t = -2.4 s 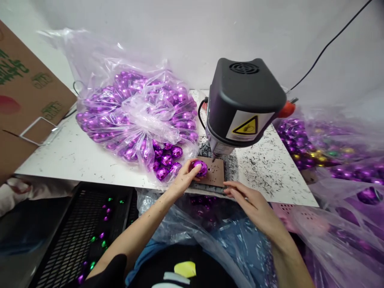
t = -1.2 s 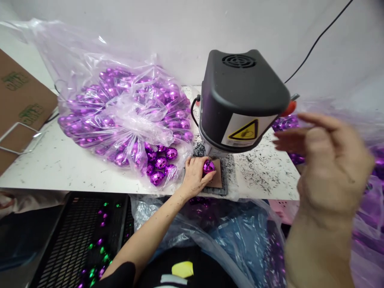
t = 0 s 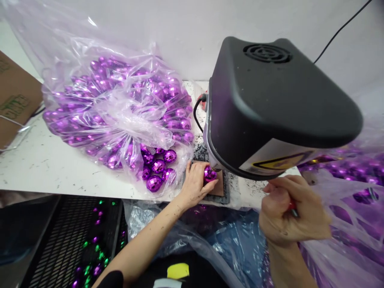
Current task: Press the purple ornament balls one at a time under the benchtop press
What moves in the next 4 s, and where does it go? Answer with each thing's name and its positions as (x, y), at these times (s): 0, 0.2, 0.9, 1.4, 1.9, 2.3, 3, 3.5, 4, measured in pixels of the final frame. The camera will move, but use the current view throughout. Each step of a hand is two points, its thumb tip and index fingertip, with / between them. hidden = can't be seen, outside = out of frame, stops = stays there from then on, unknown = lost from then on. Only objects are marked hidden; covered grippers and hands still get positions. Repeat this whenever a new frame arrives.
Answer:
press lever with red grip: (290, 206) (289, 205) (257, 185) (329, 113) (326, 115) (320, 115) (319, 115) (322, 114) (326, 115)
shiny purple ornament ball: (209, 174) (210, 174) (210, 172) (203, 211) hidden hidden hidden hidden hidden
shiny purple ornament ball: (170, 156) (170, 156) (170, 156) (170, 156) (171, 157) (172, 158) (194, 177) (198, 172) (209, 173)
left hand: (214, 179)/(211, 167) (214, 179)/(212, 168) (215, 179)/(211, 167) (211, 218)/(206, 194) (178, 165)/(179, 162) (180, 160)/(175, 156) (196, 177)/(196, 166) (203, 171)/(197, 163) (214, 178)/(209, 165)
right hand: (269, 184)/(266, 179) (269, 186)/(263, 183) (261, 186)/(256, 179) (316, 90)/(301, 120) (310, 90)/(300, 118) (306, 89)/(297, 118) (305, 87)/(295, 117) (314, 87)/(299, 117) (327, 87)/(297, 116)

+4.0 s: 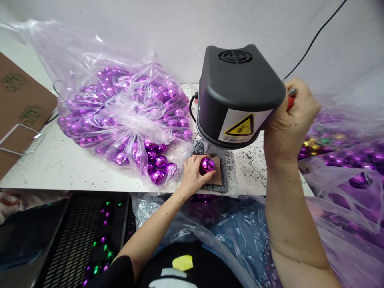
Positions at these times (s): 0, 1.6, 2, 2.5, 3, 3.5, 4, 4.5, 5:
press lever with red grip: (290, 101) hidden (292, 123) (293, 107) (293, 106) (292, 106) (291, 100) stops
shiny purple ornament ball: (208, 165) (208, 165) (206, 168) (203, 214) hidden hidden hidden hidden hidden
shiny purple ornament ball: (171, 170) (171, 170) (171, 170) (171, 170) (172, 169) (185, 172) (203, 165) (207, 165) (207, 165)
left hand: (213, 170)/(207, 158) (213, 170)/(207, 159) (214, 176)/(206, 163) (210, 215)/(202, 187) (178, 180)/(182, 171) (185, 172)/(184, 159) (206, 167)/(201, 155) (212, 169)/(207, 159) (212, 169)/(209, 160)

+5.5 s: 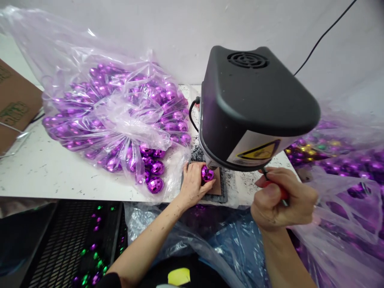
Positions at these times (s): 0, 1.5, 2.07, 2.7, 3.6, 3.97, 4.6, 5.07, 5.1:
press lever with red grip: (278, 190) (309, 117) (308, 122) (305, 117) (309, 117) (293, 186) (270, 193) (259, 188) (266, 189)
shiny purple ornament ball: (208, 174) (201, 191) hidden hidden hidden hidden hidden hidden hidden
shiny purple ornament ball: (155, 185) (155, 185) (158, 183) (192, 175) (207, 174) stops
left hand: (211, 179)/(208, 168) (211, 200)/(203, 180) (153, 189)/(160, 175) (195, 174)/(192, 164) (211, 178)/(208, 167) stops
right hand: (261, 183)/(262, 175) (302, 93)/(283, 114) (299, 92)/(282, 117) (301, 94)/(283, 115) (310, 96)/(282, 117) (269, 173)/(270, 168) (254, 184)/(250, 181) (255, 185)/(249, 179) (261, 182)/(254, 175)

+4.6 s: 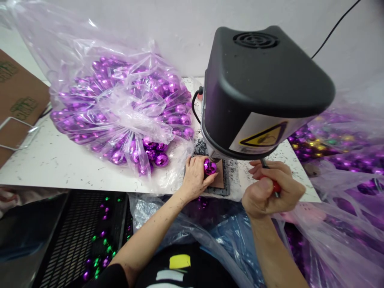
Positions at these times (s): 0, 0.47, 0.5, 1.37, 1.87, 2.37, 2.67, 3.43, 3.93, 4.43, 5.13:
press lever with red grip: (273, 184) (262, 180) (270, 181) (296, 139) (318, 104) (318, 100) (320, 101) (310, 161) (281, 182) (271, 185) (325, 107)
shiny purple ornament ball: (161, 160) (161, 160) (161, 160) (160, 160) (176, 167) (198, 166) (207, 167) (209, 167) (210, 167) (210, 167) (209, 181)
left hand: (215, 172)/(210, 161) (215, 172)/(210, 161) (215, 172)/(210, 160) (165, 169)/(169, 159) (180, 171)/(180, 158) (204, 168)/(200, 159) (212, 172)/(208, 159) (214, 171)/(209, 162) (214, 171)/(210, 162) (214, 172)/(209, 162) (215, 189)/(211, 174)
right hand: (257, 175)/(253, 172) (258, 176)/(252, 171) (265, 173)/(258, 166) unknown

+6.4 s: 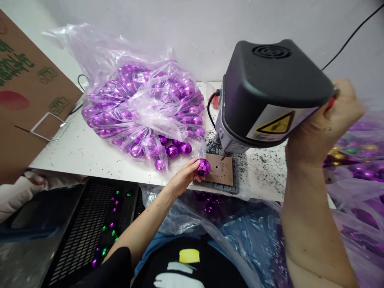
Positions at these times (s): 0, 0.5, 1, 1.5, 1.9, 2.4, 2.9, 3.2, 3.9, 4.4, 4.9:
press lever with red grip: (330, 102) (331, 101) (332, 100) (332, 137) (298, 173) (287, 176) (267, 172) (326, 127) (331, 110) (334, 98) (333, 99)
shiny purple ornament ball: (203, 167) (215, 164) (220, 164) (220, 165) (221, 165) (221, 165) (221, 165) (221, 166) hidden hidden hidden
shiny purple ornament ball: (173, 150) (173, 150) (173, 150) (173, 150) (173, 150) (173, 150) (173, 150) (173, 150) (188, 158) (201, 164) (216, 162)
left hand: (202, 162)/(205, 161) (220, 169)/(215, 155) (226, 171)/(221, 157) (225, 171)/(222, 158) (226, 171)/(222, 159) (226, 171)/(222, 157) (226, 171)/(222, 159) (227, 175)/(221, 159) (183, 153)/(178, 149) (204, 164)/(203, 157) (218, 168)/(216, 154)
right hand: (329, 80)/(310, 105) (337, 78)/(311, 106) (333, 79)/(307, 104) (321, 121)/(303, 128) (277, 162)/(278, 162) (275, 166)/(266, 167) (266, 170)/(260, 169) (336, 112)/(301, 125) (334, 78)/(310, 111) (338, 76)/(307, 107) (341, 74)/(309, 107)

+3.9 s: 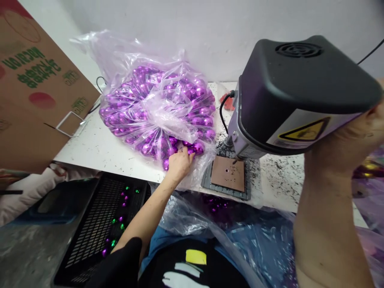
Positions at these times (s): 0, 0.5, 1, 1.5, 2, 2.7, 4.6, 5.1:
press lever with red grip: (370, 116) (375, 102) (373, 103) (374, 102) (381, 101) (326, 182) hidden hidden
shiny purple ornament ball: (200, 161) (211, 167) (226, 165) (227, 165) (232, 169) (232, 168) hidden hidden
shiny purple ornament ball: (199, 148) (199, 148) (199, 148) (199, 148) (199, 148) (199, 148) (198, 145) (204, 162)
left hand: (192, 154)/(187, 150) (213, 168)/(212, 160) (228, 172)/(226, 158) (230, 172)/(229, 159) (235, 174)/(230, 161) (236, 175)/(231, 162) (199, 150)/(201, 141) (203, 164)/(203, 154)
right hand: (376, 79)/(340, 116) (383, 77)/(337, 111) outside/(340, 111) outside/(343, 113) outside/(344, 111) (313, 169)/(304, 165) (368, 80)/(341, 107) (366, 75)/(348, 112)

